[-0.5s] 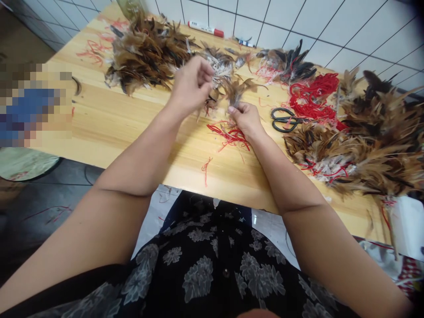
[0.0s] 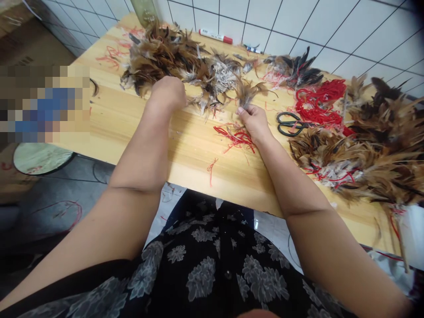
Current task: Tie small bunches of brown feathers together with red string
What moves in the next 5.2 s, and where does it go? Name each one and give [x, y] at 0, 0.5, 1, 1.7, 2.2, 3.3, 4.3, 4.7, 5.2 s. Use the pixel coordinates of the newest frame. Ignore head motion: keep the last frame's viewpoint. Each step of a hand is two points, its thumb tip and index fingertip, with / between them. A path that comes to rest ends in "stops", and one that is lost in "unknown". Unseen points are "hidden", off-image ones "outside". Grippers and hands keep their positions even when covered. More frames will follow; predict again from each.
left hand: [190, 106]/[186, 101] [216, 89]/[202, 87] [232, 109]/[226, 97] [232, 110]/[232, 96] [235, 114]/[231, 111] [238, 113]/[231, 110] [195, 107]/[187, 98] [194, 86]/[193, 77] [225, 100]/[221, 97]
right hand: [229, 104]/[236, 114] [230, 108]/[233, 115] [225, 107]/[229, 115] [228, 111]/[228, 114] [234, 115]/[234, 118] [227, 115]/[229, 120] [232, 111]/[238, 118] [234, 109]/[239, 117] [232, 107]/[235, 114]

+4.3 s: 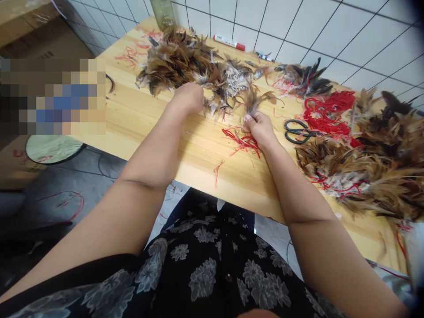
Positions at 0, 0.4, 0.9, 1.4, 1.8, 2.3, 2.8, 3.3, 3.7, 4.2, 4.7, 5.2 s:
left hand: [203, 110]/[197, 101] [204, 89]/[205, 81] [234, 104]/[231, 101] [240, 113]/[238, 109] [241, 115]/[239, 109] [226, 97]/[224, 93] [212, 116]/[207, 109] [227, 98]/[221, 95] [240, 113]/[233, 109] [243, 116]/[236, 108] [238, 111]/[234, 104] [211, 125]/[208, 120]
right hand: [240, 115]/[246, 122] [242, 114]/[246, 121] [240, 112]/[243, 119] [235, 110]/[239, 119] [233, 112]/[237, 119] [235, 108]/[240, 119] [239, 111]/[242, 119] [237, 110]/[241, 119] [232, 111]/[236, 119] [232, 114]/[235, 119] [235, 113]/[237, 121] [240, 112]/[241, 120]

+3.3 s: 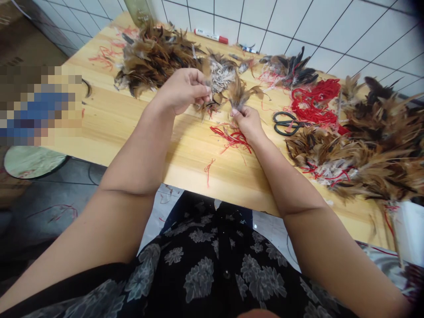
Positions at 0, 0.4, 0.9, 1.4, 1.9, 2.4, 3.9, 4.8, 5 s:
small bunch of brown feathers: [238, 96] [234, 97] [235, 97] [235, 97] [237, 94] [237, 95] [237, 98] [233, 98] [229, 94]
left hand: [213, 94]/[205, 91] [227, 109]/[220, 105] [231, 111]/[223, 104] [225, 107]/[220, 100] [200, 123]/[196, 118] unknown
right hand: [224, 106]/[229, 115] [219, 108]/[225, 115] [219, 110]/[224, 115] [223, 109]/[226, 117] [228, 108]/[229, 116] [228, 108]/[229, 116] [218, 108]/[227, 117] [227, 118]/[225, 121] [223, 115]/[223, 118]

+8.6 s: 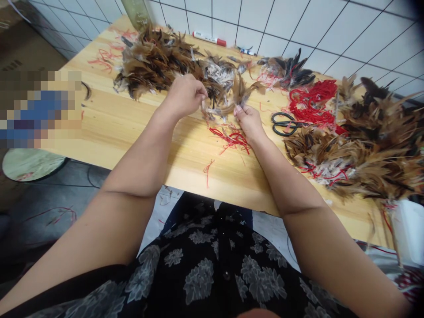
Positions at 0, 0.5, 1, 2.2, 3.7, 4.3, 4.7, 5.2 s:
small bunch of brown feathers: [240, 93] [240, 93] [239, 92] [232, 98] [224, 84] [223, 85] [231, 92] [243, 85]
left hand: [207, 103]/[206, 100] [209, 113]/[212, 115] [221, 99]/[217, 100] unknown
right hand: [228, 95]/[233, 115] [223, 98]/[232, 116] [229, 99]/[232, 115] [223, 114]/[227, 120] [219, 101]/[230, 113] [226, 97]/[229, 108] [220, 105]/[229, 116] [232, 93]/[239, 112]

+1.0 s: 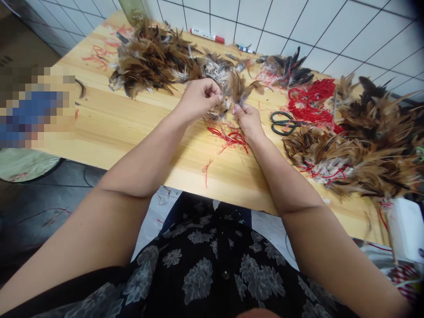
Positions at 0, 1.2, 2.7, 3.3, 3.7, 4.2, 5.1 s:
small bunch of brown feathers: [238, 91] [231, 97] [222, 83] [222, 84] [230, 91] [242, 84] [246, 94]
right hand: [228, 97]/[231, 114] [221, 113]/[226, 118] [217, 100]/[229, 112] [225, 96]/[227, 107] [219, 104]/[228, 115] [231, 91]/[238, 111] [235, 99]/[240, 117]

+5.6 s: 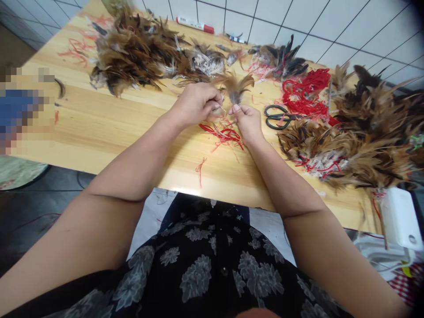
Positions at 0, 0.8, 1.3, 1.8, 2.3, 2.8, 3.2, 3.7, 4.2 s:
small bunch of brown feathers: [235, 90] [241, 87] [246, 84] [236, 89] [232, 91] [232, 91] [234, 91] [225, 96] [222, 91]
left hand: [217, 108]/[218, 108] [218, 101]/[217, 98] [218, 121]/[214, 120] [232, 97]/[216, 98] [227, 109]/[221, 105] [234, 103]/[219, 103] [231, 108]/[220, 106] [239, 112]/[225, 105] [236, 109]/[218, 104]
right hand: [225, 95]/[229, 114] [229, 93]/[232, 111] [234, 91]/[232, 109] [225, 97]/[226, 113] [221, 98]/[225, 115] [219, 98]/[224, 114] [217, 102]/[228, 116] [220, 109]/[227, 119] [210, 106]/[221, 118]

